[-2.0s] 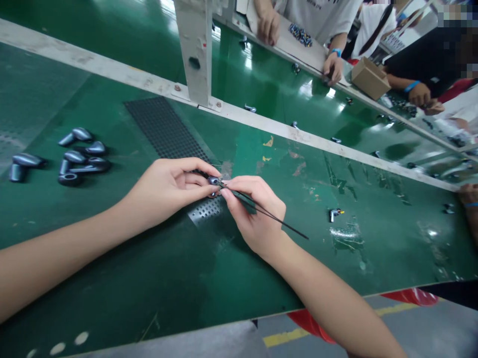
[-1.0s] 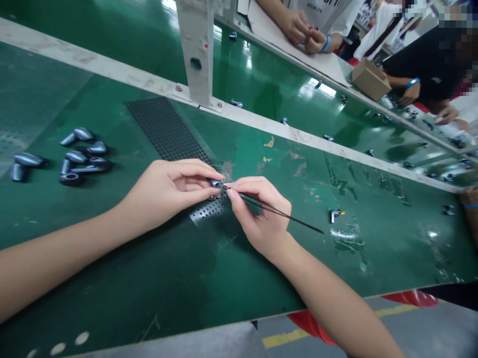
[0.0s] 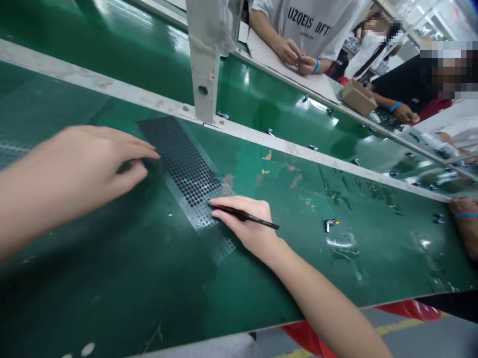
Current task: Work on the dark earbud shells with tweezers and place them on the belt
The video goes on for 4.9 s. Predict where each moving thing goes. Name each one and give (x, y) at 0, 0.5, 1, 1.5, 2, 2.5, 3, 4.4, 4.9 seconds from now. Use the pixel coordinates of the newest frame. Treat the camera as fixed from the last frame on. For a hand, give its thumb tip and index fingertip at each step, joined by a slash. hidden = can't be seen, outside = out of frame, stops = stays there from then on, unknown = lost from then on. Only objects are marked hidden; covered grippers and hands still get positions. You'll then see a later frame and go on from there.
black tweezers: (243, 215) (235, 233) (229, 240) (232, 237) (224, 247) (215, 251) (274, 202) (316, 175) (310, 170)
dark blue earbud shell: (179, 169) (140, 145) stops
dark blue earbud shell: (314, 147) (314, 147) (314, 147) (314, 147) (314, 147) (314, 147) (314, 147) hidden (316, 116)
left hand: (164, 176)/(166, 165) (184, 189)/(187, 179) (192, 194)/(192, 177) (190, 195)/(193, 179) (192, 193)/(192, 180) (192, 196)/(191, 180) (188, 195)/(185, 177) (270, 140)/(272, 133) (266, 125)/(260, 123)
right hand: (210, 213)/(207, 207) (211, 218)/(198, 216) (210, 219)/(193, 218) (210, 218)/(197, 217) (209, 219)/(194, 216) (206, 217)/(194, 210) (246, 186)/(246, 176) (304, 155)/(302, 155) (301, 157)/(300, 156)

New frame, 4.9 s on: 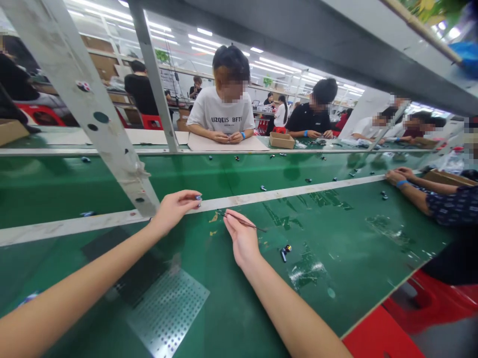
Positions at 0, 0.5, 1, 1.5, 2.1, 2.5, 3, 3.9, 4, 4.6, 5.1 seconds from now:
black tweezers: (238, 220) (212, 239) (196, 253) (194, 252) (190, 260) (192, 260) (189, 262) (190, 262) (190, 262) (194, 262) (205, 269)
dark blue earbud shell: (199, 199) (148, 278) (147, 283) (145, 283) (127, 284) (127, 286) (127, 288) (130, 289) (131, 289) stops
left hand: (203, 198)/(201, 197) (172, 279)/(175, 268) (171, 290)/(173, 276) (168, 287)/(171, 274) (159, 289)/(158, 273) (157, 288)/(161, 274) (155, 289)/(161, 274) (157, 287)/(162, 277) (157, 288)/(162, 276) (153, 291)/(160, 279) (154, 293)/(161, 281)
right hand: (223, 215)/(229, 212) (191, 241)/(196, 237) (174, 255)/(182, 253) (176, 254)/(182, 254) (167, 265)/(171, 270) (168, 266)/(172, 273) (161, 268)/(169, 276) (160, 270)/(171, 276) (160, 270)/(171, 275) (162, 271)/(167, 280) (169, 282)/(164, 288)

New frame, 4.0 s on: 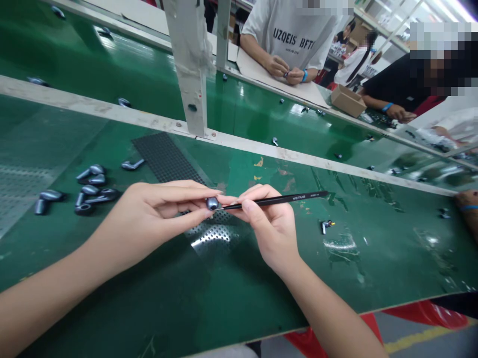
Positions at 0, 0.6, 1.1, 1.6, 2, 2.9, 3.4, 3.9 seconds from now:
black tweezers: (274, 201) (278, 202) (285, 215) (289, 241) (287, 265) (282, 227) (272, 200) (271, 199)
right hand: (241, 195)/(243, 205) (240, 197)/(240, 208) (238, 210)/(234, 215) (234, 223)/(228, 225) (231, 229)/(222, 229) (242, 216)/(236, 209) (244, 198)/(242, 200) (245, 194)/(242, 203)

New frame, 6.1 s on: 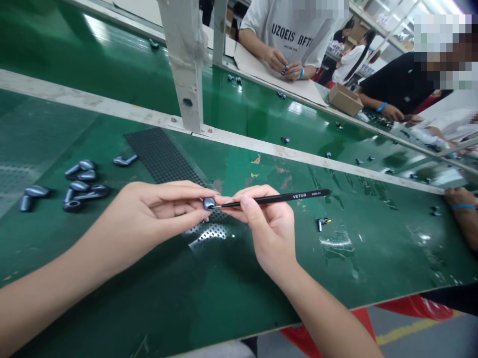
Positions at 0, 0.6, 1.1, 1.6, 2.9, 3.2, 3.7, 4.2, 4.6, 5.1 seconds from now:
black tweezers: (273, 198) (274, 199) (283, 228) (272, 273) (278, 265) (279, 263) (280, 265) (279, 264) (282, 259) (276, 234)
dark blue earbud shell: (208, 203) (209, 203) (208, 202) (207, 200) (207, 200) (206, 200) (207, 200) (207, 201) (207, 201) (179, 187)
left hand: (210, 213)/(220, 200) (210, 211)/(218, 201) (213, 211)/(217, 200) (212, 209)/(216, 198) (208, 210)/(215, 198) (207, 209)/(218, 198) (207, 208)/(216, 197) (209, 208)/(216, 199) (208, 208)/(215, 200) (187, 196)/(196, 192)
right hand: (239, 192)/(236, 204) (239, 194)/(237, 205) (232, 219)/(225, 222) (220, 234)/(207, 225) (225, 230)/(213, 228) (227, 229)/(214, 229) (226, 231)/(215, 228) (225, 231)/(214, 228) (227, 229)/(216, 227) (230, 219)/(220, 213)

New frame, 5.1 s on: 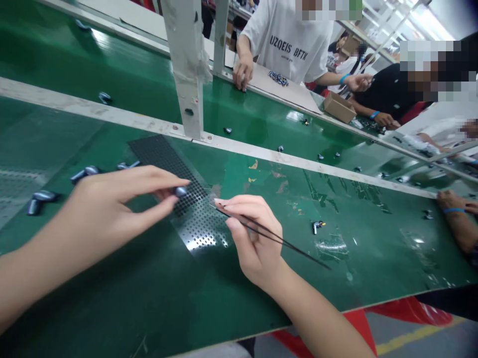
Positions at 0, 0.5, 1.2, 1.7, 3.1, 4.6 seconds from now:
black tweezers: (270, 235) (235, 229) (218, 243) (213, 253) (216, 240) (285, 175)
dark blue earbud shell: (180, 191) (144, 191) (95, 192) (95, 192) (95, 192) hidden
dark blue earbud shell: (281, 148) (281, 148) (281, 148) (281, 148) (281, 148) (231, 132)
right hand: (227, 221)/(219, 215) (204, 223)/(193, 219) (194, 227)/(183, 225) (192, 231)/(180, 224) (194, 224)/(180, 217) (273, 162)/(273, 165)

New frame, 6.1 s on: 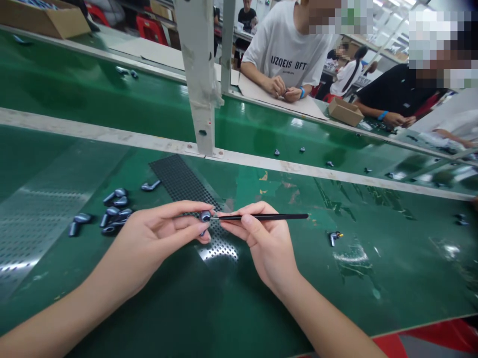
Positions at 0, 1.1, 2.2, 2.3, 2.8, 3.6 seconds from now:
black tweezers: (261, 217) (311, 185) (304, 182) (297, 186) (275, 205) (277, 214)
dark blue earbud shell: (277, 152) (277, 152) (254, 177) (242, 193) (224, 216) (218, 215)
left hand: (216, 224)/(215, 211) (231, 173)/(225, 169) (259, 184)/(251, 170) (248, 203)/(239, 184) (234, 224)/(225, 210) (220, 223)/(219, 207)
right hand: (240, 212)/(244, 217) (296, 170)/(295, 177) (289, 173)/(293, 175) (283, 179)/(281, 182) (254, 201)/(251, 210) (250, 209)/(251, 218)

